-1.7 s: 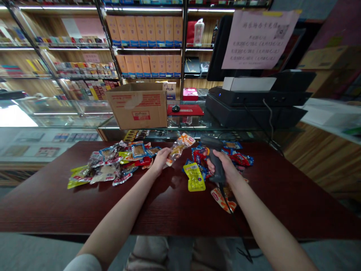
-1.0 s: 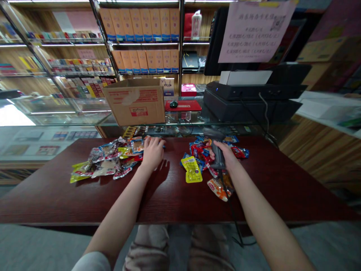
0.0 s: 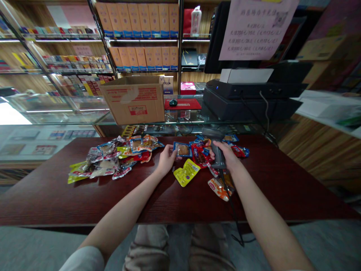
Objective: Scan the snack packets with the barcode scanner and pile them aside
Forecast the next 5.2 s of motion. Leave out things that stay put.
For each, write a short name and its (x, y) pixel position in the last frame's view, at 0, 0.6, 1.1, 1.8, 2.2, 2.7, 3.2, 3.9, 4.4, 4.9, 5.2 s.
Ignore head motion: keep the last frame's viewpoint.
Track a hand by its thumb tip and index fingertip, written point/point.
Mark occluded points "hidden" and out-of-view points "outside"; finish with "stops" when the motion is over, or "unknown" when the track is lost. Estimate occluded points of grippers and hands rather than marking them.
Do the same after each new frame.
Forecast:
dark gray barcode scanner: (218, 151) (210, 152) (210, 153) (214, 154) (213, 154) (219, 155) (212, 153) (211, 154) (218, 153) (232, 147) (229, 151)
yellow snack packet: (187, 172) (187, 172) (187, 172) (187, 172) (187, 172) (188, 172) (171, 147) (166, 147) (164, 159) (152, 164) (152, 164)
blue-edged snack packet: (182, 150) (172, 138) (172, 138) (128, 137) (129, 140) (131, 144) stops
left hand: (177, 150)/(175, 150) (176, 147)/(169, 143) (178, 147)/(172, 143) (132, 136)/(130, 130) (131, 140)/(117, 133) (189, 173)/(183, 165) (174, 150)/(166, 146) (165, 150)/(164, 142) (165, 157)/(168, 152) (174, 156)/(179, 150) (199, 156)/(191, 154)
right hand: (213, 141)/(208, 145) (205, 148)/(202, 153) (204, 149)/(201, 154) (208, 145)/(205, 148) (207, 146)/(204, 148) (209, 144)/(209, 148) (206, 145)/(204, 149) (205, 145)/(202, 150) (210, 143)/(209, 145) (223, 140)/(224, 142) (219, 140)/(220, 143)

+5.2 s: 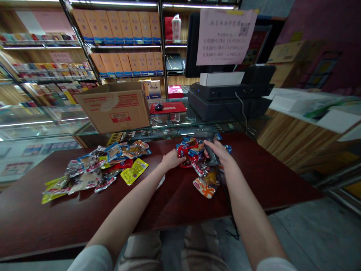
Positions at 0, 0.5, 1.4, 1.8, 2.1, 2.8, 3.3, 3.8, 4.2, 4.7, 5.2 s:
dark gray barcode scanner: (210, 151) (207, 151) (192, 156) (200, 154) (202, 153) (217, 147) (213, 150) (194, 153) (191, 154) (190, 155) (197, 153)
red snack packet: (183, 155) (169, 151) (159, 148) (138, 146) (141, 147) (142, 160) stops
red snack packet: hidden hidden (196, 148) (192, 148) (189, 147) (183, 147) (179, 143) (159, 149) (159, 152) (162, 151) (143, 147)
left hand: (184, 158)/(177, 156) (167, 147)/(163, 146) (155, 147)/(153, 142) (132, 148)/(132, 143) (142, 150)/(143, 146) (180, 149)/(178, 145) (177, 148)/(175, 144) (157, 152)/(158, 149) (164, 156)/(161, 148) (165, 157)/(162, 147) (147, 154)/(140, 141)
right hand: (201, 141)/(202, 144) (198, 141)/(198, 144) (185, 154)/(188, 158) (192, 147)/(192, 148) (194, 145)/(194, 149) (210, 137)/(210, 140) (205, 140)/(206, 143) (188, 148)/(187, 153) (185, 151)/(184, 156) (184, 154)/(185, 158) (190, 147)/(191, 150)

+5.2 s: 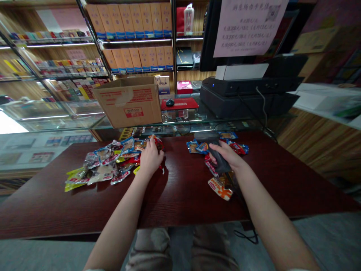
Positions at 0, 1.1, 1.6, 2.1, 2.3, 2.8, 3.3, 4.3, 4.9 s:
dark gray barcode scanner: (215, 151) (247, 140) (237, 144) (233, 152) (239, 150) (217, 157) (212, 161) (221, 156) (230, 156)
blue-edged snack packet: (193, 147) (196, 145) (194, 147) (193, 152) (185, 146) (177, 146) (177, 145) (135, 138) (127, 145)
blue-edged snack packet: (202, 149) (202, 149) (202, 149) (202, 149) (202, 149) (202, 149) (202, 149) (202, 149) (191, 163)
left hand: (161, 150)/(154, 137) (195, 150)/(187, 144) (193, 154)/(190, 146) (192, 157)/(190, 153) (182, 148)/(180, 144) (173, 144)/(173, 142) (173, 143)/(171, 143) (145, 142)/(143, 134) (186, 159)/(181, 156)
right hand: (208, 145)/(207, 148) (243, 133)/(240, 134) (228, 135)/(227, 138) (227, 147)/(227, 148) (234, 142)/(233, 142) (212, 152)/(207, 153) (204, 157)/(204, 158) (218, 151)/(213, 154) (227, 149)/(222, 152)

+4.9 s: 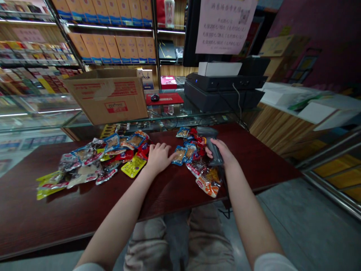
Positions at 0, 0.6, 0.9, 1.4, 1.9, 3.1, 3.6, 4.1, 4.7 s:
dark gray barcode scanner: (213, 145) (208, 148) (201, 153) (203, 153) (207, 150) (213, 145) (211, 149) (204, 152) (201, 157)
blue-edged snack packet: (179, 156) (166, 141) (164, 139) (165, 141) (119, 135) (112, 142) stops
blue-edged snack packet: (183, 132) (183, 132) (183, 132) (183, 132) (183, 132) (183, 132) (172, 139) (161, 147) (165, 147)
left hand: (175, 152)/(169, 149) (169, 146)/(164, 141) (167, 143)/(162, 134) (165, 144)/(164, 133) (131, 138)/(126, 129) (184, 136)/(179, 132) (169, 141)/(169, 136) (158, 137)/(169, 141) (160, 139)/(170, 139)
right hand: (210, 139)/(206, 142) (205, 145)/(200, 147) (195, 153)/(194, 153) (197, 152)/(197, 153) (202, 148)/(198, 150) (210, 140)/(206, 143) (207, 145)/(201, 148) (201, 149)/(196, 153) (199, 154)/(195, 156)

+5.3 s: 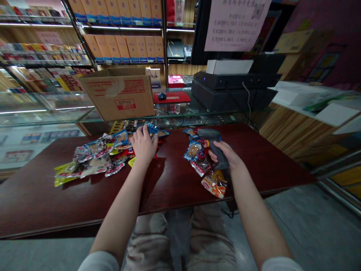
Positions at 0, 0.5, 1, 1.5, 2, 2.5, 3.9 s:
dark gray barcode scanner: (216, 148) (226, 143) (220, 146) (214, 146) (233, 140) (238, 146) (227, 147)
blue-edged snack packet: (152, 133) (163, 133) stops
blue-edged snack packet: (193, 151) (193, 151) (181, 138) (182, 135) (147, 132) (151, 138) (151, 138)
red snack packet: (204, 147) (204, 147) (204, 147) (204, 147) (204, 147) (201, 147) (184, 136)
left hand: (157, 136)/(149, 127) (184, 147)/(180, 144) (184, 143)/(178, 138) (183, 142)/(178, 136) (154, 136)/(148, 130) (199, 150)/(192, 149) (180, 144)/(179, 134)
right hand: (212, 142)/(207, 144) (224, 135)/(219, 136) (217, 138)/(212, 142) (211, 142)/(208, 143) (233, 134)/(224, 137) (234, 140)/(228, 145) (225, 140)/(219, 143)

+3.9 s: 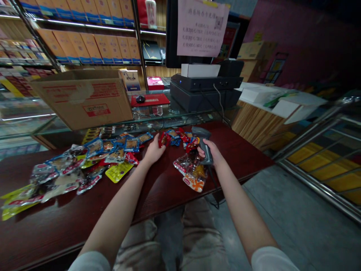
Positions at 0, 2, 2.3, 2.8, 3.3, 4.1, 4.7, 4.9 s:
dark gray barcode scanner: (205, 145) (208, 145) (205, 149) (202, 151) (202, 151) (211, 143) (215, 141) (215, 142)
red snack packet: (164, 139) (137, 151) (137, 151) (137, 151) (137, 151) hidden hidden hidden
blue-edged snack packet: (173, 135) (169, 133) (159, 135) (161, 141) (170, 143) (138, 140) (129, 150) (129, 150)
left hand: (163, 147)/(160, 137) (168, 133)/(165, 133) (162, 139)/(158, 136) (164, 144)/(160, 139) (172, 149)/(169, 144) (149, 149)/(151, 147) (179, 143)/(171, 140) (180, 144)/(171, 138)
right hand: (203, 139)/(198, 142) (206, 138)/(200, 142) (203, 143)/(196, 146) (199, 147)/(194, 147) (199, 147)/(195, 147) (210, 137)/(203, 140) (211, 135)/(208, 137) (211, 137)/(208, 139)

